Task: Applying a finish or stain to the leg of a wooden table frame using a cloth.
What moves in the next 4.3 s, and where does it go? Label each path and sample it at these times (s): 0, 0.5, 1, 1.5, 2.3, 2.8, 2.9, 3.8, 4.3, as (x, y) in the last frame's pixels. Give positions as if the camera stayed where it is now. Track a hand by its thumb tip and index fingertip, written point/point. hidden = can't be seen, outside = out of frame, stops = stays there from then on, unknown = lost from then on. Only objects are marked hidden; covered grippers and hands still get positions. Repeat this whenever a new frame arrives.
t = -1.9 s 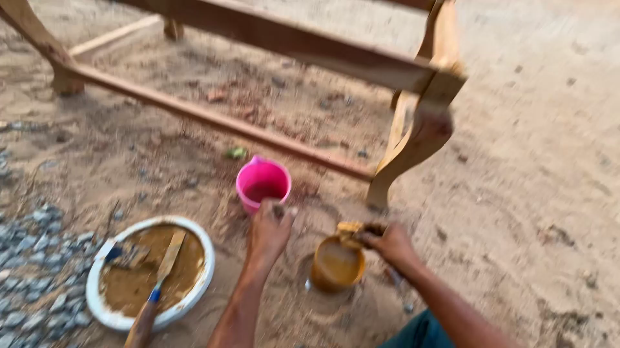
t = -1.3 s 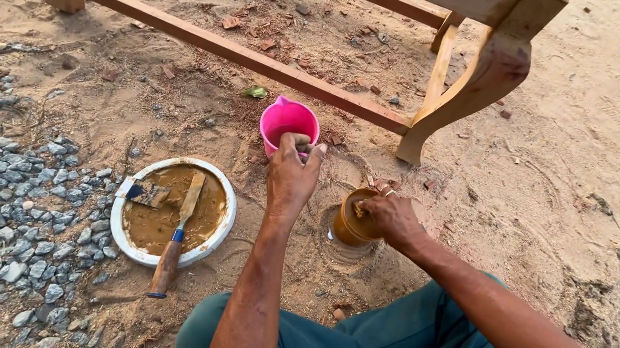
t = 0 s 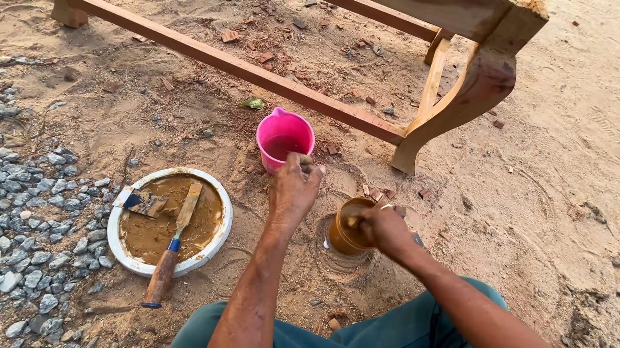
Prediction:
stain-soaked yellow cloth: (354, 221) (379, 205) (386, 203) (379, 222) (382, 188) (377, 186) (377, 187) (379, 182) (465, 128)
small brown stain container: (351, 228) (351, 228) (363, 232) (365, 235) (361, 198) (355, 199) (356, 199) (357, 198) (354, 191)
left hand: (318, 169)/(308, 163) (321, 199)/(315, 190) (345, 218)/(338, 222) (340, 227)/(337, 230) (338, 194)/(337, 191) (333, 195)/(328, 191) (333, 196)/(328, 190) (349, 179)/(343, 176) (333, 153)/(328, 151)
right hand: (365, 221)/(359, 222) (390, 211)/(388, 206) (400, 209)/(395, 199) (391, 229)/(385, 220) (392, 195)/(390, 186) (386, 192)/(388, 184) (385, 193)/(387, 185) (385, 190)/(391, 185) (482, 135)/(466, 131)

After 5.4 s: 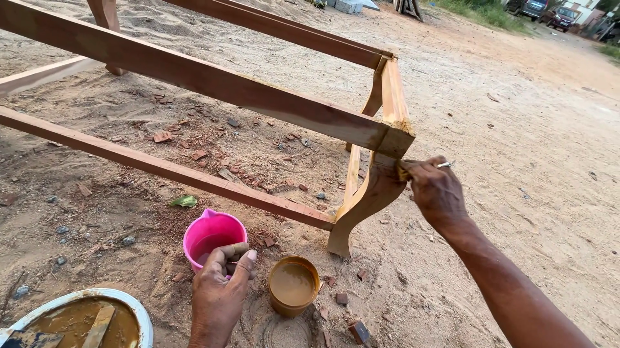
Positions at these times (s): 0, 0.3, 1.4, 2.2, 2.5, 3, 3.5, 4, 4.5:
stain-soaked yellow cloth: (402, 171) (406, 158) (348, 226) (393, 173) (375, 207) (404, 205) (384, 206) (419, 191) (385, 164)
right hand: (413, 169)/(408, 168) (411, 167)/(410, 150) (353, 231)/(349, 224) (387, 184)/(384, 177) (367, 215)/(365, 206) (406, 211)/(407, 207) (386, 210)/(390, 214) (415, 195)/(426, 192) (374, 178)/(373, 167)

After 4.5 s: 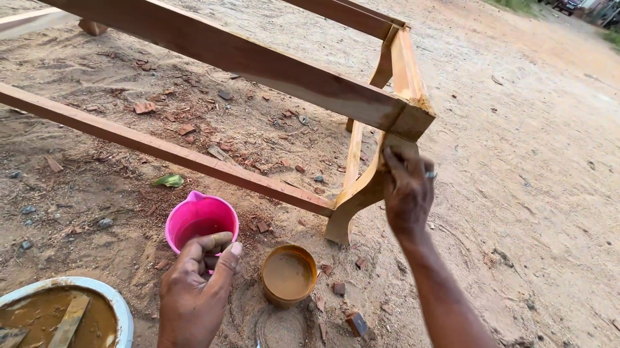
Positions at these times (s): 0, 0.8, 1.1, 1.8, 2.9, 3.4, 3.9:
stain-soaked yellow cloth: (399, 150) (419, 153) (409, 169) (378, 201) (341, 229) (293, 271) (301, 257)
left hand: (237, 243)/(228, 241) (241, 245)/(232, 244) (239, 244)/(229, 243) (238, 245)/(228, 243) (221, 236)/(218, 229) (205, 227)/(201, 221) (204, 229)/(200, 223)
right hand: (385, 166)/(385, 153) (421, 162)/(426, 148) (395, 182)/(399, 171) (382, 212)/(383, 207) (350, 231)/(349, 225) (300, 270)/(290, 265) (310, 263)/(304, 259)

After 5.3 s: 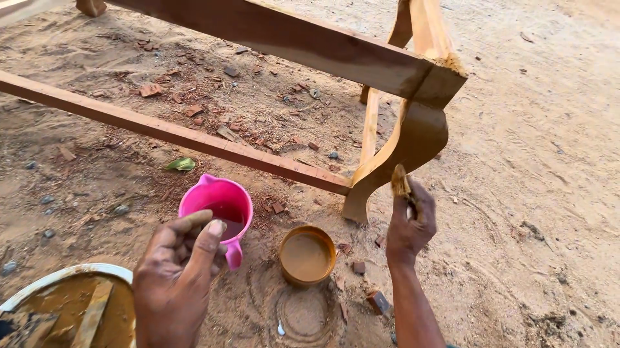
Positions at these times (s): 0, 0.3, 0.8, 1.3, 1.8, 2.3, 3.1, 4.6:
stain-soaked yellow cloth: (400, 182) (394, 168) (355, 201) (431, 143) (354, 198) (445, 146) (363, 210) (429, 170)
left hand: (216, 227)/(208, 219) (222, 227)/(213, 217) (223, 234)/(213, 223) (219, 229)/(212, 222) (223, 232)/(214, 222) (226, 227)/(218, 221) (232, 233)/(224, 223) (235, 227)/(225, 221)
right hand: (398, 193)/(408, 182) (391, 174)/(395, 166) (357, 214)/(354, 200) (420, 152)/(433, 143) (354, 202)/(354, 193) (446, 157)/(454, 146) (364, 217)/(360, 209) (429, 171)/(444, 167)

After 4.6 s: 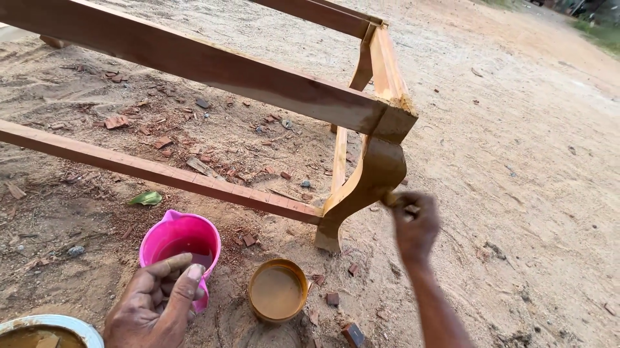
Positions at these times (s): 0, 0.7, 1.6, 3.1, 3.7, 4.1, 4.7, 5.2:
stain-soaked yellow cloth: (391, 199) (375, 194) (393, 163) (321, 238) (327, 257) (272, 295) (278, 281) (287, 280)
left hand: (195, 270)/(185, 263) (190, 272)/(183, 263) (185, 272)/(179, 266) (170, 273)/(166, 262) (153, 277)/(154, 265) (148, 273)/(150, 259) (154, 270)/(157, 257) (160, 266)/(157, 256)
right hand: (392, 200)/(404, 196) (371, 205)/(370, 194) (391, 169)/(400, 158) (328, 240)/(323, 232) (334, 263)/(334, 251) (284, 290)/(277, 289) (288, 291)/(283, 281) (293, 284)/(291, 273)

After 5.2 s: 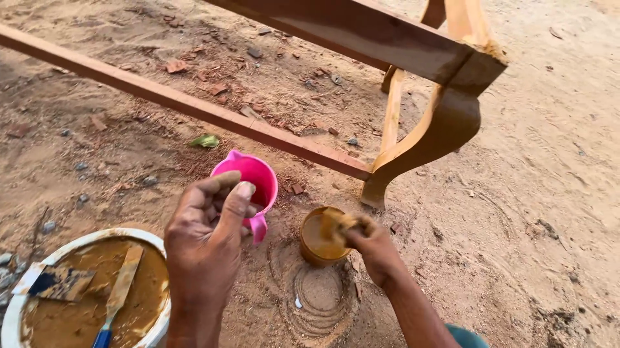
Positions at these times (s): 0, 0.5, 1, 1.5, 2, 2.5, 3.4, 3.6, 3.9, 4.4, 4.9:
stain-soaked yellow cloth: (337, 225) (374, 207) (372, 184) (419, 166) (385, 208) (370, 200) (370, 201) (351, 197) (377, 208) (376, 172) (408, 190)
right hand: (343, 229)/(340, 219) (376, 212)/(373, 213) (378, 188)/(373, 185) (422, 172)/(418, 166) (385, 209)/(393, 209) (361, 201)/(368, 199) (364, 201)/(370, 198) (353, 204)/(361, 198) (379, 210)/(385, 213) (381, 174)/(379, 172) (418, 192)/(412, 186)

